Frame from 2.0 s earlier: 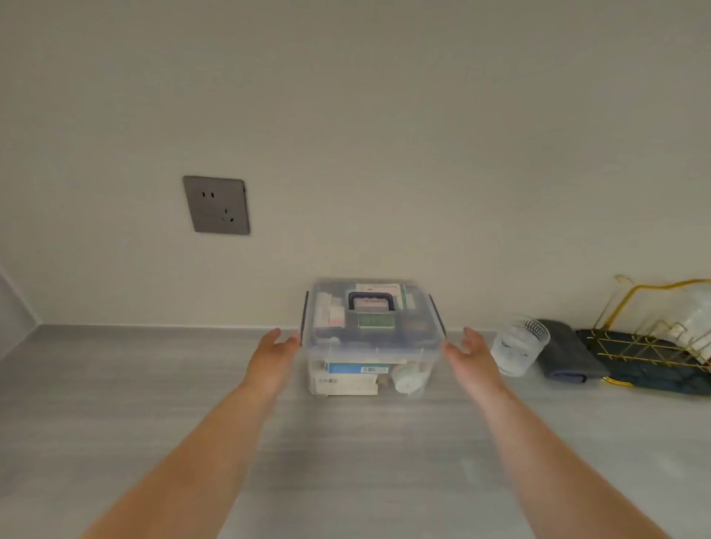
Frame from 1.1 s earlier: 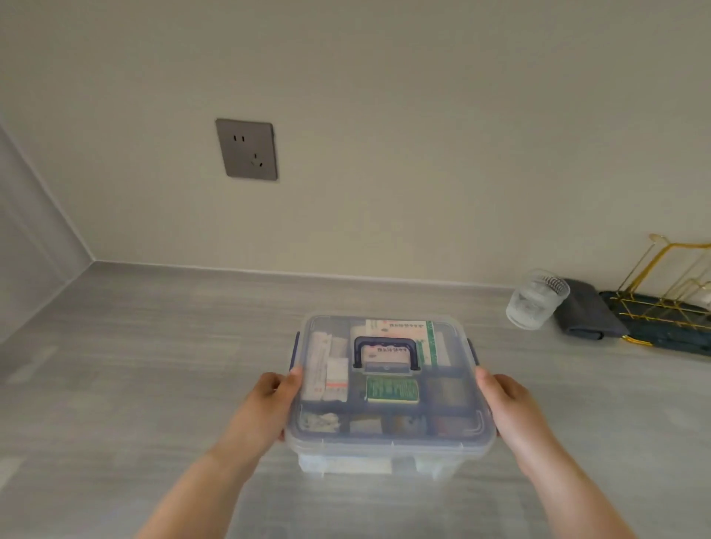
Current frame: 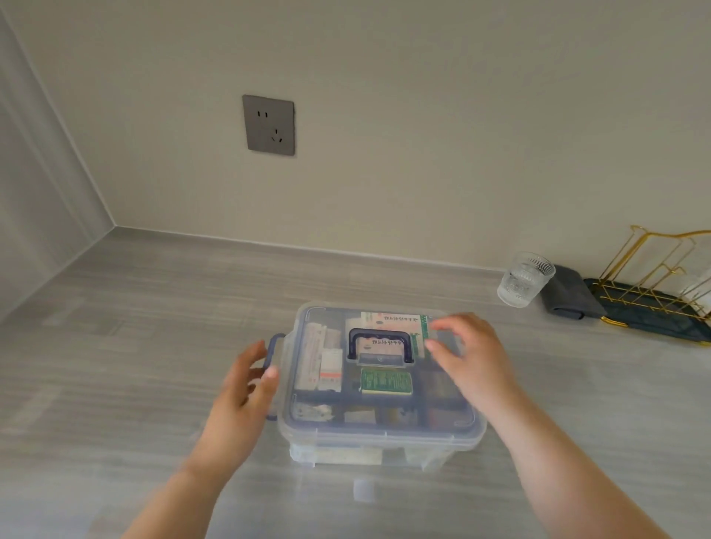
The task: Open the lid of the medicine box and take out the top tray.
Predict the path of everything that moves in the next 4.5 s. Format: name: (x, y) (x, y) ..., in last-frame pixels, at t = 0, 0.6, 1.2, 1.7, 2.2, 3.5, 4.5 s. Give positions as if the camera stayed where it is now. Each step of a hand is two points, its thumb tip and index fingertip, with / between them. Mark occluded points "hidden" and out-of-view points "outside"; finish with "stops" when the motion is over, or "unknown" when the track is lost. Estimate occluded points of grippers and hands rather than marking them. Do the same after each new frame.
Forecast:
clear lid with blue handle: (381, 370) (381, 369) (421, 255) (377, 290) (373, 299) stops
purple compartment tray: (381, 377) (381, 377) (381, 377) (381, 377) (381, 377) (368, 316) (242, 295)
left hand: (274, 364)/(271, 337) (325, 450)/(305, 381) (303, 443)/(266, 353) (308, 383)/(290, 327) (314, 371)/(287, 330) (280, 305)/(271, 268) (213, 298)/(191, 282)
right hand: (427, 339)/(426, 325) (373, 329)/(371, 323) (416, 218)/(404, 213) (375, 269)/(367, 269) (395, 261)/(393, 246) (448, 306)/(442, 278) (275, 285)/(280, 272)

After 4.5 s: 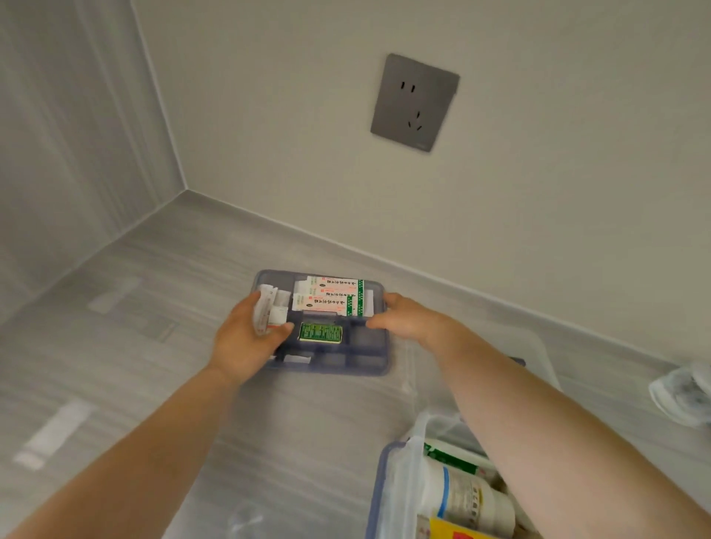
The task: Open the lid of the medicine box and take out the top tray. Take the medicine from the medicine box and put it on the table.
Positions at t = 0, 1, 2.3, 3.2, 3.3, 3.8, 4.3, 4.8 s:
yellow medicine carton: (461, 531) outside hidden hidden hidden hidden hidden hidden
left hand: (288, 324)/(263, 293) (473, 527)/(473, 469) outside outside outside outside outside outside
right hand: (366, 323)/(370, 300) outside/(527, 519) outside outside outside outside outside outside/(565, 498)

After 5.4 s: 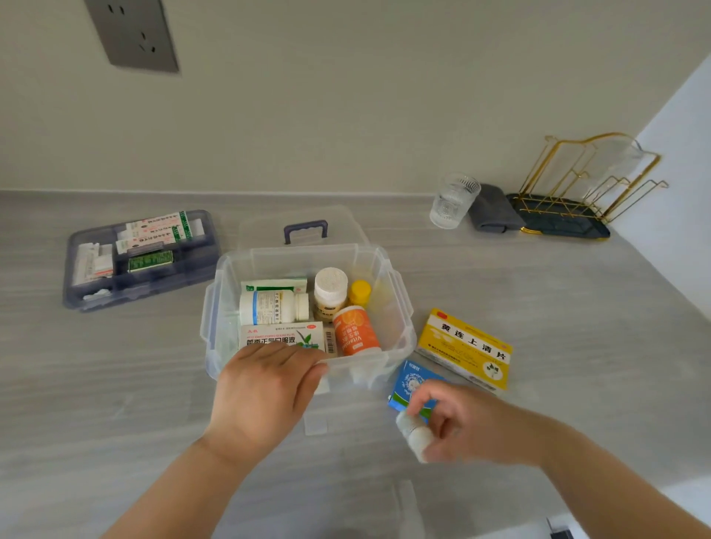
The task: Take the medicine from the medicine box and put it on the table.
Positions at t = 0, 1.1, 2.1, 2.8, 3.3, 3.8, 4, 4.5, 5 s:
small white pill bottle: (417, 436) (387, 432) stops
orange vitamin bottle with white cap: (355, 333) (355, 333) (341, 333) (349, 327) (303, 283) (89, 390) (47, 428) (87, 425) (86, 420)
left hand: (330, 348)/(318, 366) (325, 349)/(320, 360) (323, 362)/(317, 362) (323, 366)/(318, 369) (337, 341)/(259, 268) (135, 393)/(64, 356) (87, 423)/(44, 363) (115, 421)/(89, 346) (207, 396)/(216, 364)
right hand: (412, 451)/(407, 426) (335, 312)/(343, 261) (328, 320)/(341, 292) (332, 326)/(334, 285) (310, 253)/(307, 248) (219, 419)/(208, 399) (218, 395)/(206, 391) (213, 395)/(197, 364) (360, 398)/(364, 374)

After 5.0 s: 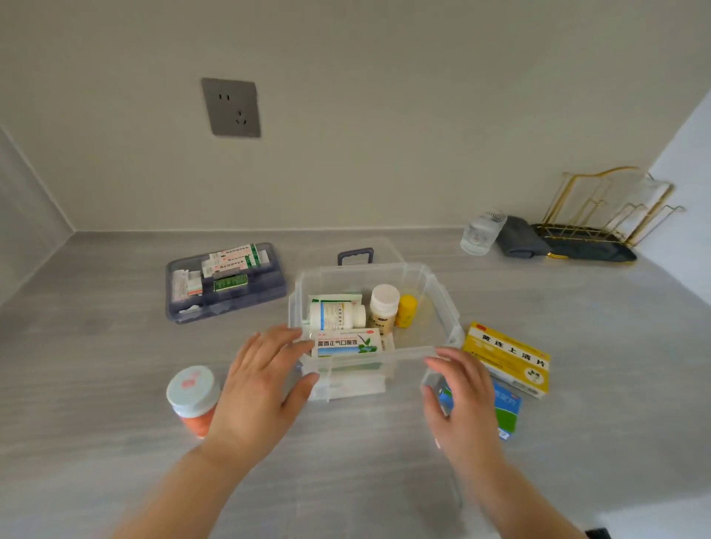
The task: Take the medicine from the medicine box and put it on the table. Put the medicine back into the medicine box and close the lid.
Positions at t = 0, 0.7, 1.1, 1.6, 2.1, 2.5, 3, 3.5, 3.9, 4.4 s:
yellow medicine carton: (508, 359) (508, 359) (508, 359) (508, 359) (508, 359) (499, 353) (480, 284) (351, 323) (357, 326) (357, 326)
blue and green medicine carton: (487, 406) (497, 372) (473, 294) (336, 342) (346, 347) stops
left hand: (320, 356)/(308, 349) (367, 345)/(354, 356) (354, 326)/(326, 318) (346, 322)/(327, 309) (369, 318)/(345, 338) (388, 322)/(359, 349) (356, 333)/(349, 310) (341, 303)/(335, 327) (347, 313)/(338, 334) (337, 330)/(336, 334)
right hand: (423, 379)/(423, 362) (496, 398)/(501, 347) (466, 328)/(471, 259) (338, 354)/(332, 332) (484, 332)/(493, 305) (491, 373)/(496, 324) (468, 326)/(481, 252) (346, 351)/(334, 298) (485, 339)/(482, 338) (436, 416)/(436, 395)

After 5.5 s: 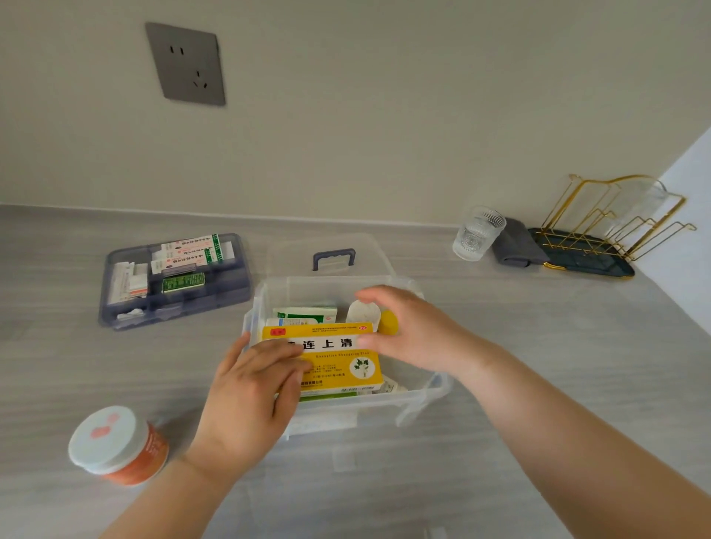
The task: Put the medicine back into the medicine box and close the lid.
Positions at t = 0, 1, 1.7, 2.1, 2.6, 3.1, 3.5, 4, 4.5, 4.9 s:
purple compartment tray: (177, 280) (177, 280) (177, 280) (176, 275) (174, 241) (323, 262) (359, 333) (348, 333) stops
yellow medicine carton: (323, 358) (367, 360) stops
left hand: (307, 356)/(306, 375) (315, 358)/(302, 347) (167, 296)/(170, 287) (96, 290)/(108, 290) (86, 249)/(97, 242) (201, 245)/(220, 249) (269, 323)/(278, 332) (255, 315)/(262, 334) (255, 315)/(252, 305) (255, 316)/(252, 293)
right hand: (352, 336)/(349, 287) (336, 384)/(315, 321) (278, 262)/(275, 227) (244, 254)/(235, 263) (236, 225)/(226, 225) (403, 255)/(386, 229) (434, 322)/(422, 291) (424, 316)/(417, 289) (424, 320)/(418, 291) (427, 324)/(419, 294)

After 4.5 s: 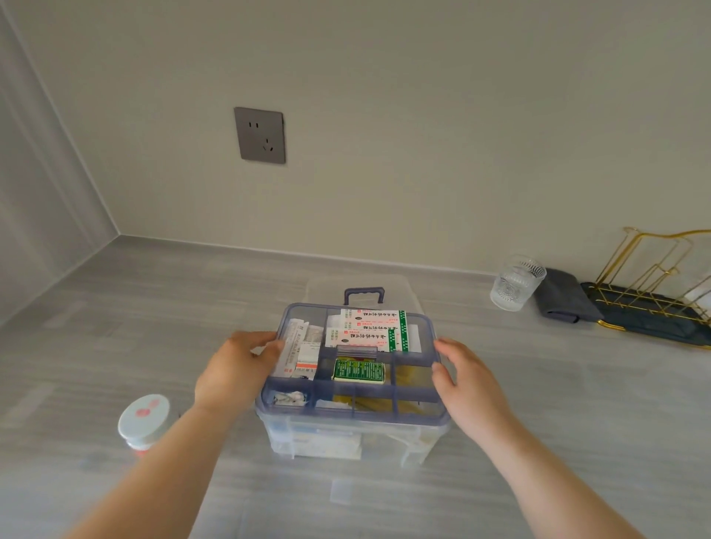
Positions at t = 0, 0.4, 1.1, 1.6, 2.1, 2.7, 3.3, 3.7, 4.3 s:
clear lid with blue handle: (363, 300) (363, 300) (363, 300) (364, 303) (390, 260) (359, 351) (353, 361) stops
left hand: (276, 334)/(277, 325) (277, 335)/(280, 316) (352, 344)/(336, 300) (348, 343)/(336, 297) (346, 344)/(336, 300) (243, 311)/(255, 293) (277, 353)/(265, 323) (277, 363)/(271, 330) (277, 371)/(282, 349)
right hand: (431, 357)/(430, 329) (434, 362)/(431, 333) (424, 346)/(425, 329) (378, 288)/(363, 279) (395, 229)/(392, 229) (369, 316)/(360, 306) (365, 345)/(350, 329) (350, 340)/(358, 301) (350, 342)/(355, 305)

